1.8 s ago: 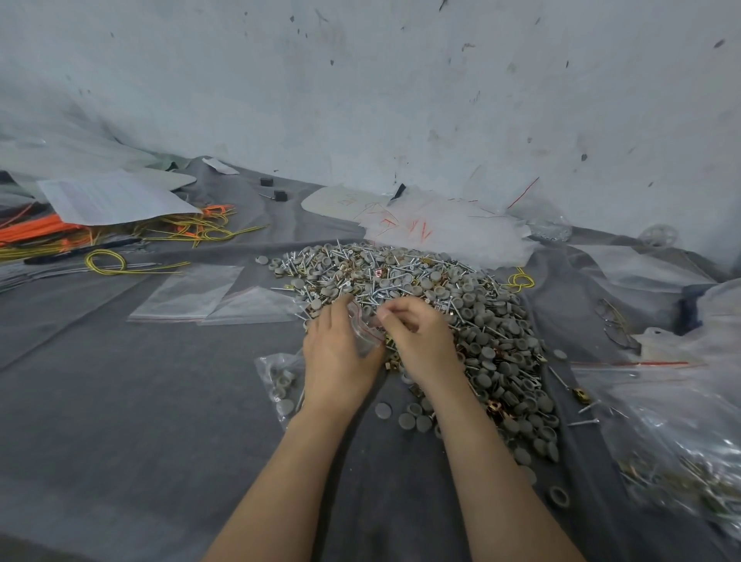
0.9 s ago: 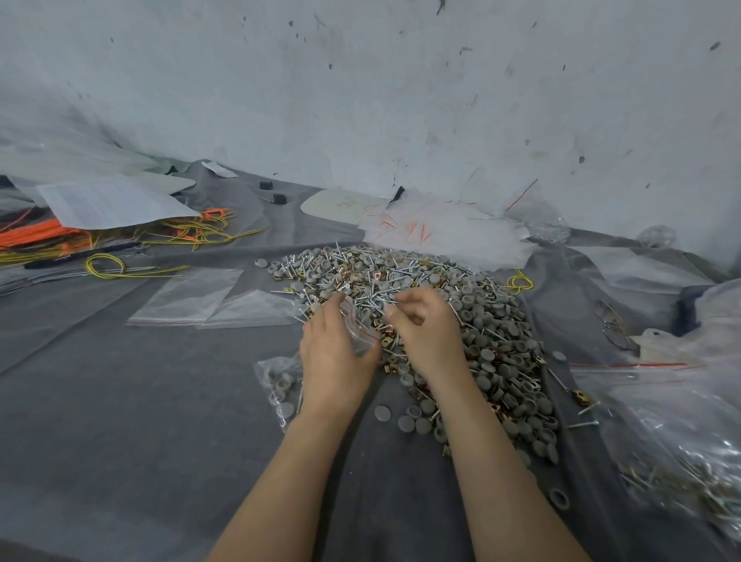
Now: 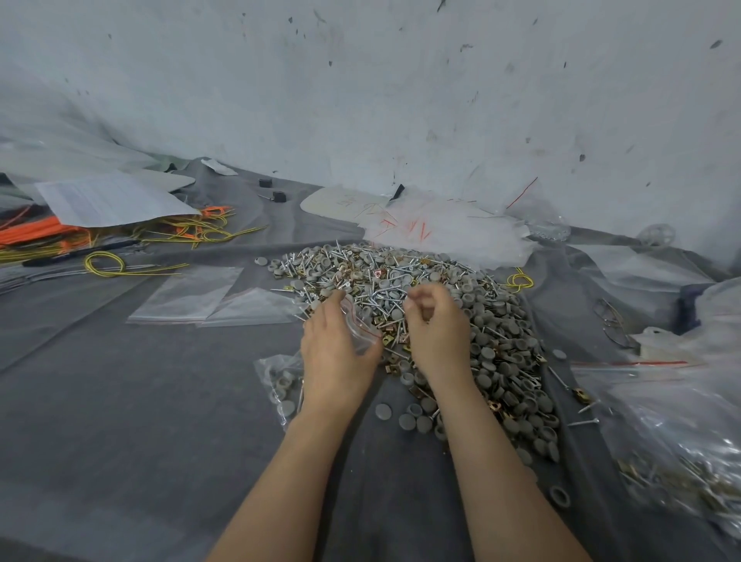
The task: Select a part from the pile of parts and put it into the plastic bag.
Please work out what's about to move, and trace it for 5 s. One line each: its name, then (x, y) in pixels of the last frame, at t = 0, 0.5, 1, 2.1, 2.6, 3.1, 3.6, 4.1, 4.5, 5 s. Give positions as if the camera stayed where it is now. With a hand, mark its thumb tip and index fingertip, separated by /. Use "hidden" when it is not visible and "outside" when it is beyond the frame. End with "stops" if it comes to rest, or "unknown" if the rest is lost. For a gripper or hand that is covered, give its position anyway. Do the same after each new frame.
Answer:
clear zip bag of parts: (289, 378) (289, 378) (291, 378) (302, 373) (296, 372) (295, 374) (315, 324) (340, 299) (333, 339) (340, 334)
left hand: (377, 333)/(339, 285) (375, 330)/(335, 285) (375, 330)/(334, 285) (396, 346)/(392, 340) (400, 347)/(376, 321) (396, 340)/(349, 269) (352, 250)/(299, 213) (354, 224)/(337, 193) (391, 274)/(363, 226) (374, 267)/(340, 225)
right hand: (408, 298)/(407, 293) (391, 340)/(392, 338) (390, 341)/(398, 337) (391, 334)/(392, 338) (408, 318)/(405, 312) (373, 303)/(380, 303) (407, 301)/(408, 296) (401, 309)/(401, 302) (402, 245)/(412, 240) (391, 350)/(389, 344)

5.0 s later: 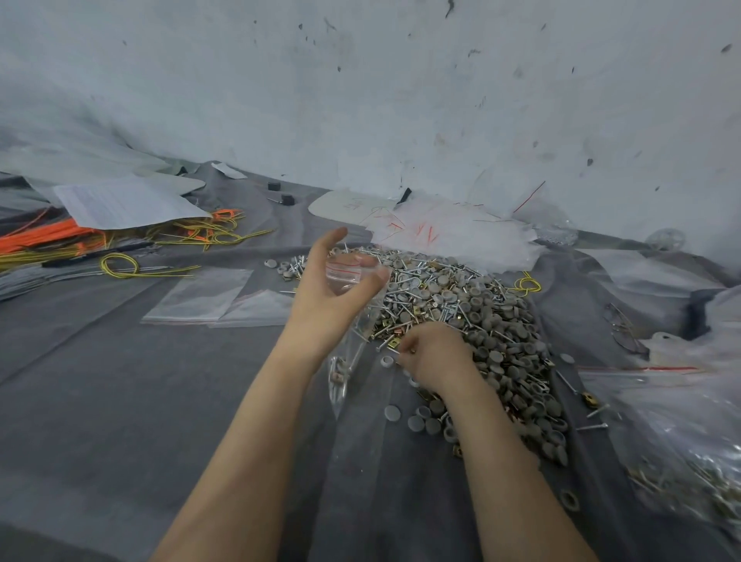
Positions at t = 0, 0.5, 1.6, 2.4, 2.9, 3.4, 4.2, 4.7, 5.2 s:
clear zip bag of parts: (351, 336) (349, 337) (343, 336) (360, 358) (357, 359) (363, 340) (369, 364) (371, 364) (371, 351)
left hand: (385, 270)/(351, 229) (386, 272)/(351, 232) (376, 267)/(338, 226) (404, 296)/(400, 284) (402, 285)/(408, 285) (387, 270)/(391, 272) (410, 297)/(409, 294) (408, 301)/(406, 294) (419, 307)/(378, 249)
right hand: (400, 353)/(397, 347) (419, 315)/(416, 331) (403, 323)/(400, 330) (412, 270)/(412, 270) (406, 282)/(400, 280) (423, 274)/(426, 266) (403, 258)/(397, 272) (401, 291)/(397, 302) (411, 269)/(410, 280)

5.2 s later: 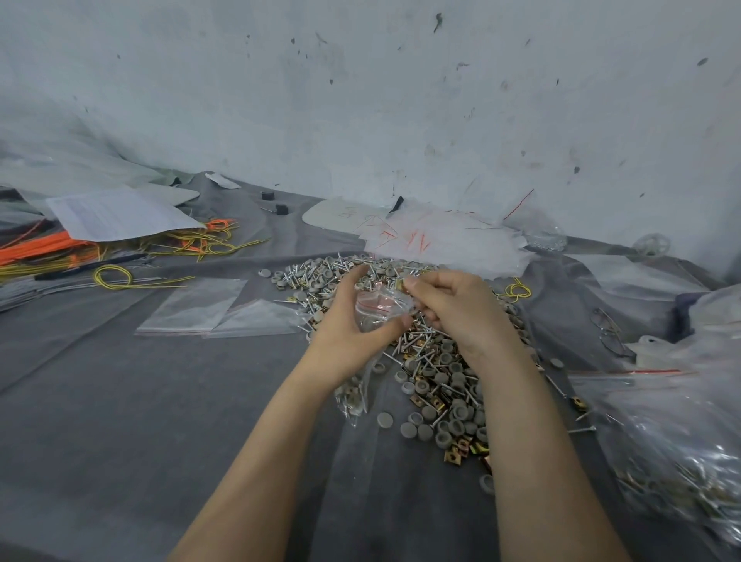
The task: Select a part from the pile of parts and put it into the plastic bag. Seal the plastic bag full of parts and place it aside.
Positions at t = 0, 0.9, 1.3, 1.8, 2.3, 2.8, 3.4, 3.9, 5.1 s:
clear zip bag of parts: (364, 359) (319, 339) (321, 341) (321, 345) (342, 347) (404, 318) (484, 366) (479, 364) (664, 422)
left hand: (410, 315)/(369, 259) (346, 271)/(310, 241) (346, 272)/(311, 245) (347, 275)/(316, 248) (372, 292)/(333, 249) (375, 267)/(377, 270) (499, 286)/(493, 306) (469, 291)/(464, 309) (699, 321)/(646, 299)
right hand: (401, 278)/(400, 288) (381, 346)/(384, 332) (384, 341)/(377, 336) (373, 338)/(372, 332) (350, 244)/(342, 258) (425, 266)/(427, 261) (491, 287)/(496, 291) (539, 320)/(534, 322) (687, 344)/(699, 323)

